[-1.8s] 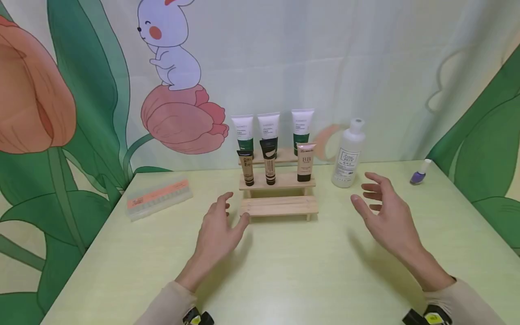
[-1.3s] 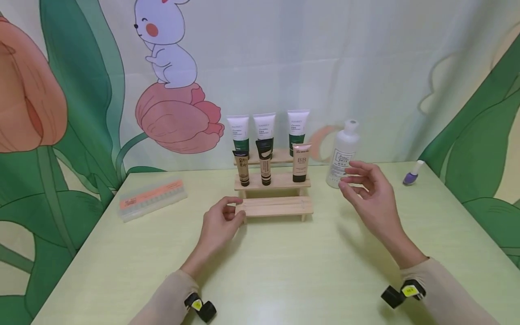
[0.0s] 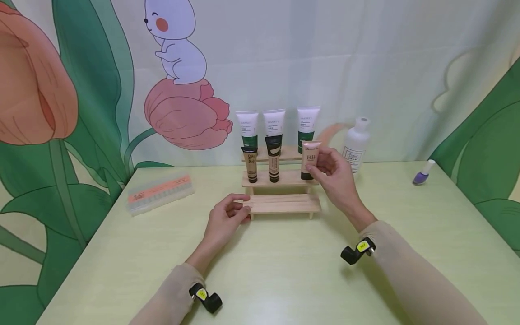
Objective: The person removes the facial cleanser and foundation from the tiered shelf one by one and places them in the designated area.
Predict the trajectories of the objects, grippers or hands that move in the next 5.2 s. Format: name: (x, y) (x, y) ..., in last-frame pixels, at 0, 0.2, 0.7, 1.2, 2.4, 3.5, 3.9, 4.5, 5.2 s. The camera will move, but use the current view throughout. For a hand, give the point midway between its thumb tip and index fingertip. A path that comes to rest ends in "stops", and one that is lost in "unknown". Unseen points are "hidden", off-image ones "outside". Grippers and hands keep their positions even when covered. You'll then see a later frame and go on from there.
pink BB cream tube: (310, 160) (311, 160) (328, 156) (373, 161) (438, 190) (424, 209) (428, 211) (428, 223) (428, 223)
right hand: (307, 160) (308, 160) (324, 155) (363, 160) (425, 185) (421, 201) (429, 203) (444, 190) (369, 163)

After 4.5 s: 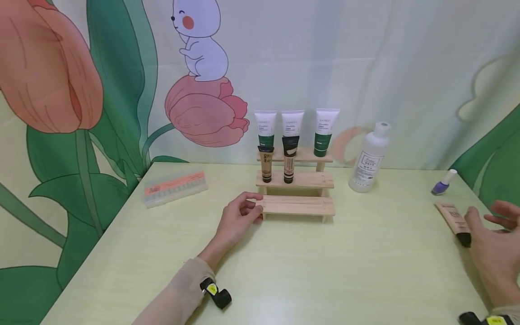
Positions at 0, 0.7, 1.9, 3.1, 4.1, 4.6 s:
black and beige concealer tube: (289, 160) (289, 160) (289, 159) (341, 149) (426, 158) (427, 180)
right hand: (466, 200) (387, 168) (288, 160) (333, 152) (410, 158) (413, 180)

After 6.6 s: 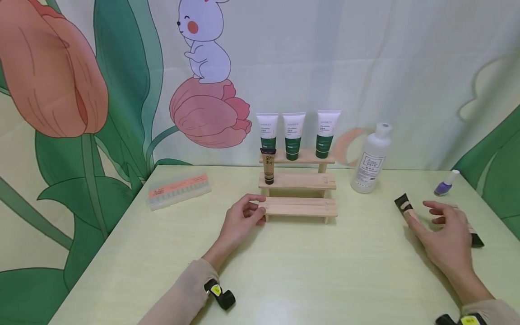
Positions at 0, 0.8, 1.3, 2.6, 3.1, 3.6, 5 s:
small tan foundation tube: (268, 166) (268, 166) (268, 166) (268, 165) (273, 165) (294, 158) (407, 163)
right hand: (404, 206) (400, 190) (345, 174) (270, 162) (272, 162) (291, 155) (395, 161)

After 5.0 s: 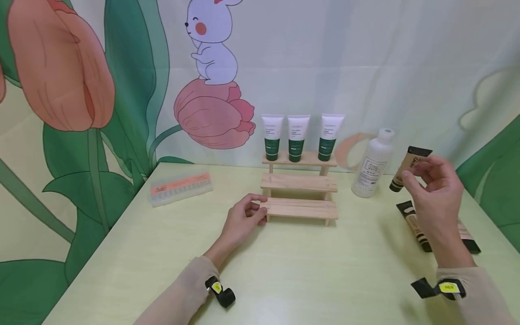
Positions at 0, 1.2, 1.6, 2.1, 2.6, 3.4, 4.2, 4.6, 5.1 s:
small tan foundation tube: (408, 168) (386, 214) (384, 216) (382, 217) (379, 221) (379, 226) stops
right hand: (397, 165) (376, 206) (374, 207) (372, 208) (369, 212) (376, 208) (377, 193) (355, 170) (335, 144)

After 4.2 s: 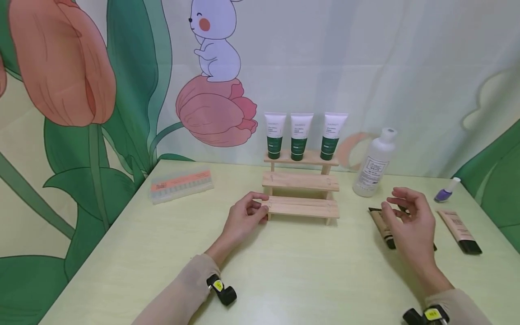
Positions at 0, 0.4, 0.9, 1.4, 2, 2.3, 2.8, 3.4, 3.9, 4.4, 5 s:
white and green facial cleanser tube: (331, 136) (331, 136) (331, 136) (332, 137) (332, 137) (336, 134) (351, 131) (390, 132) (438, 133) (473, 147) (501, 185)
right hand: (379, 193) (357, 170) (338, 143) (326, 138) (327, 139) (330, 137) (343, 134) (379, 134) (422, 138) (456, 149) (481, 183)

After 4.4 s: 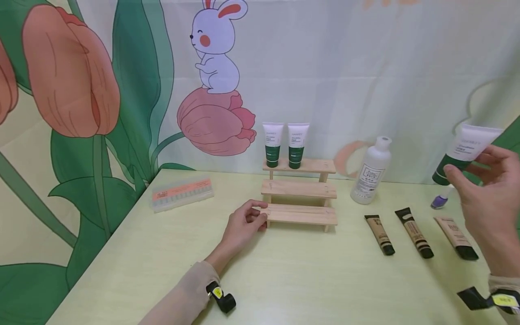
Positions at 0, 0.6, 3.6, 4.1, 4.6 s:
white and green facial cleanser tube: (464, 153) (493, 191) hidden (489, 292) (489, 292)
right hand: (448, 156) (473, 189) unknown

